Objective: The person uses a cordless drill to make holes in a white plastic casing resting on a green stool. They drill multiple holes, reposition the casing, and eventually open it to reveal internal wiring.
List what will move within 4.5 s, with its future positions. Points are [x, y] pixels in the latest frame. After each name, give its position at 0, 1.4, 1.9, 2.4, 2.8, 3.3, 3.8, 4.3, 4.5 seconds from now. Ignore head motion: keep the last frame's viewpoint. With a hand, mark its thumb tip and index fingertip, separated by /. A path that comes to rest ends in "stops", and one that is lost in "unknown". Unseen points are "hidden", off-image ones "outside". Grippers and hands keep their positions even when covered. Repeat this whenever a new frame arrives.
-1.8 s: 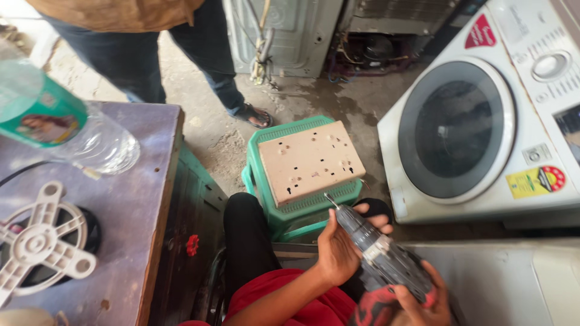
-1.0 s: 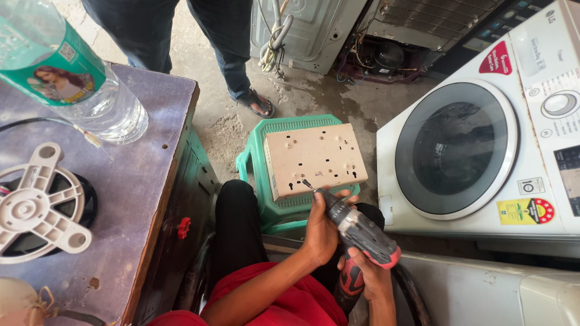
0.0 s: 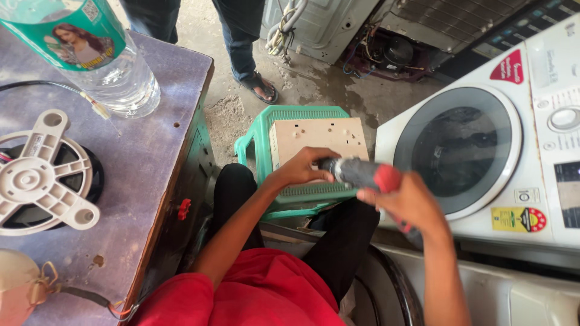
red and black cordless drill: [370, 177] [348, 128] [355, 144] [354, 141] [354, 141] [352, 142] [348, 138] [357, 146] [365, 140]
left hand: [333, 182]/[340, 160] [315, 158]/[328, 154] [322, 168]/[330, 154] [319, 166]/[329, 150] [317, 163]/[329, 148] [311, 174]/[312, 157] [313, 173]/[312, 164] [314, 172]/[313, 161] [313, 171]/[308, 162]
right hand: [361, 196]/[376, 194] [340, 154]/[372, 109] [360, 159]/[385, 124] [368, 142]/[347, 130] [367, 141]/[346, 131] [360, 143]/[339, 132] [360, 145]/[335, 127] [364, 155]/[348, 130] [363, 170]/[366, 120]

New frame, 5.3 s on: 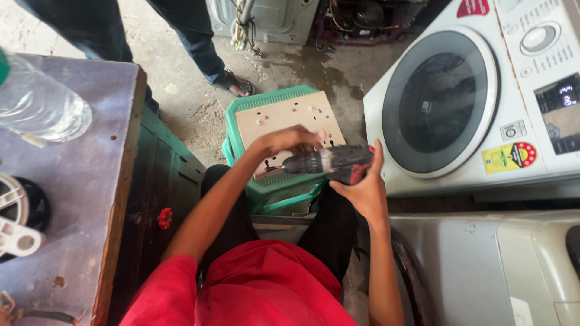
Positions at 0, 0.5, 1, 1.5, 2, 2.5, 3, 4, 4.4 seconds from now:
red and black cordless drill: [343, 160] [366, 113] [347, 101] [344, 102] [334, 104] [336, 104] [339, 103] [357, 105] [386, 136]
left hand: [322, 136]/[316, 154] [344, 125]/[342, 114] [321, 117]/[325, 107] [318, 119]/[324, 108] [303, 114]/[312, 117] [295, 144]/[305, 141] [295, 143]/[305, 140] [296, 145]/[307, 142] [307, 144]/[305, 140]
right hand: [332, 183]/[379, 139] [359, 131]/[375, 90] [357, 104]/[326, 84] [355, 103]/[321, 87] [346, 101]/[315, 96] [348, 100]/[318, 95] [352, 100]/[325, 94] [359, 130]/[358, 80] [370, 156]/[425, 114]

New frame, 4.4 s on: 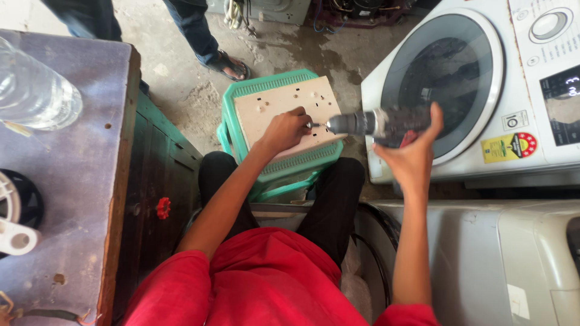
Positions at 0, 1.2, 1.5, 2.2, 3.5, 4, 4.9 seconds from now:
red and black cordless drill: [391, 125] [347, 182] [358, 201] [387, 131] [381, 111] [381, 101] [385, 102]
left hand: [309, 131]/[306, 127] [319, 158]/[334, 159] [340, 164]/[346, 170] [353, 135]/[354, 118] [347, 128]/[348, 117] [329, 116]/[345, 105] [324, 130]/[331, 121]
right hand: [374, 146]/[434, 103] [353, 204]/[355, 187] [356, 216]/[338, 199] [394, 136]/[384, 120] [380, 106]/[371, 97] [370, 108]/[365, 104] [373, 104]/[369, 99]

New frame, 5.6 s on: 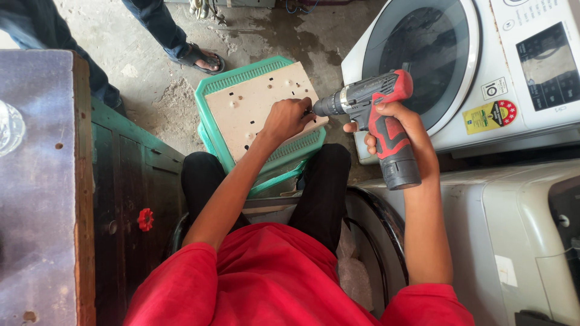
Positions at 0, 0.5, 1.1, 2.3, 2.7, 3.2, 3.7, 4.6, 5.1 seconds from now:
red and black cordless drill: [381, 105] [399, 107] [372, 80] [354, 66] [356, 63] [361, 49] [356, 52] stops
left hand: [314, 117]/[307, 112] [311, 108]/[304, 105] [309, 78]/[313, 80] [311, 77]/[299, 96] [312, 84]/[302, 97] [312, 87]/[306, 94] [299, 93]/[307, 86] [299, 96]/[307, 87] [297, 99]/[304, 90]
right hand: [381, 105]/[366, 103] [397, 112]/[382, 97] [369, 83]/[355, 77] [341, 59]/[338, 62] [347, 78]/[347, 86] [355, 71]/[358, 73] [352, 73]/[353, 75] stops

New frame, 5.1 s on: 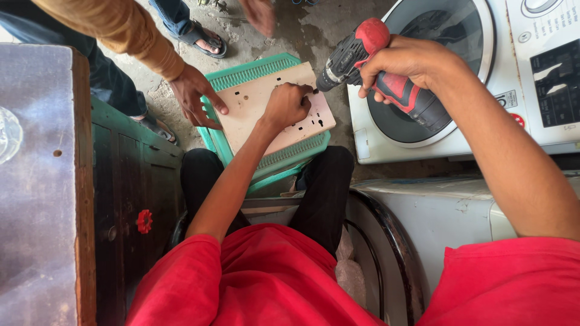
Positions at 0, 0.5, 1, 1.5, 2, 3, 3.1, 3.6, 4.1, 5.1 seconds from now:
red and black cordless drill: [373, 62] [416, 94] [364, 209] [348, 215] [349, 217] [347, 217] [348, 216] [348, 214] [340, 187] [354, 108]
left hand: [303, 100]/[311, 91] [296, 113]/[301, 105] [266, 153]/[271, 147] [213, 169]/[218, 159] [201, 168]/[207, 160] [246, 160]/[250, 151] [252, 155]/[255, 148] [267, 160]/[265, 142] [318, 190]/[314, 157] [300, 123]/[299, 67]
right hand: [366, 84]/[364, 83] [406, 120]/[392, 84] [365, 218]/[355, 204] [347, 227]/[335, 210] [349, 226]/[337, 209] [348, 226]/[336, 209] [348, 225]/[337, 209] [345, 225]/[335, 209] [368, 209]/[337, 181] [292, 126]/[313, 81]

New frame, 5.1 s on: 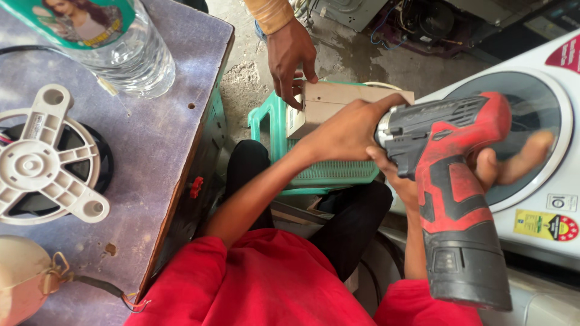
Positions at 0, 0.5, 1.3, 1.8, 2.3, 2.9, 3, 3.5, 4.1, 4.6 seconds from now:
red and black cordless drill: [444, 158] [414, 77] [405, 62] [405, 58] [404, 57] [381, 61] [387, 59] [394, 61] [413, 57] [461, 99]
left hand: [384, 153]/[404, 105] [369, 90]/[382, 35] [363, 82]/[363, 24] [359, 81]/[357, 26] [366, 86]/[352, 28] [328, 74]/[345, 74] [326, 67]/[345, 82] [327, 62]/[343, 88] [328, 70]/[339, 73] [324, 95]/[320, 89]
right hand: [374, 153]/[412, 121] [363, 91]/[422, 35] [361, 73]/[411, 15] [356, 68]/[399, 12] [347, 85]/[385, 38] [330, 79]/[363, 39] [332, 77]/[368, 34] [332, 82]/[372, 37] [356, 74]/[413, 34] [408, 103]/[470, 83]

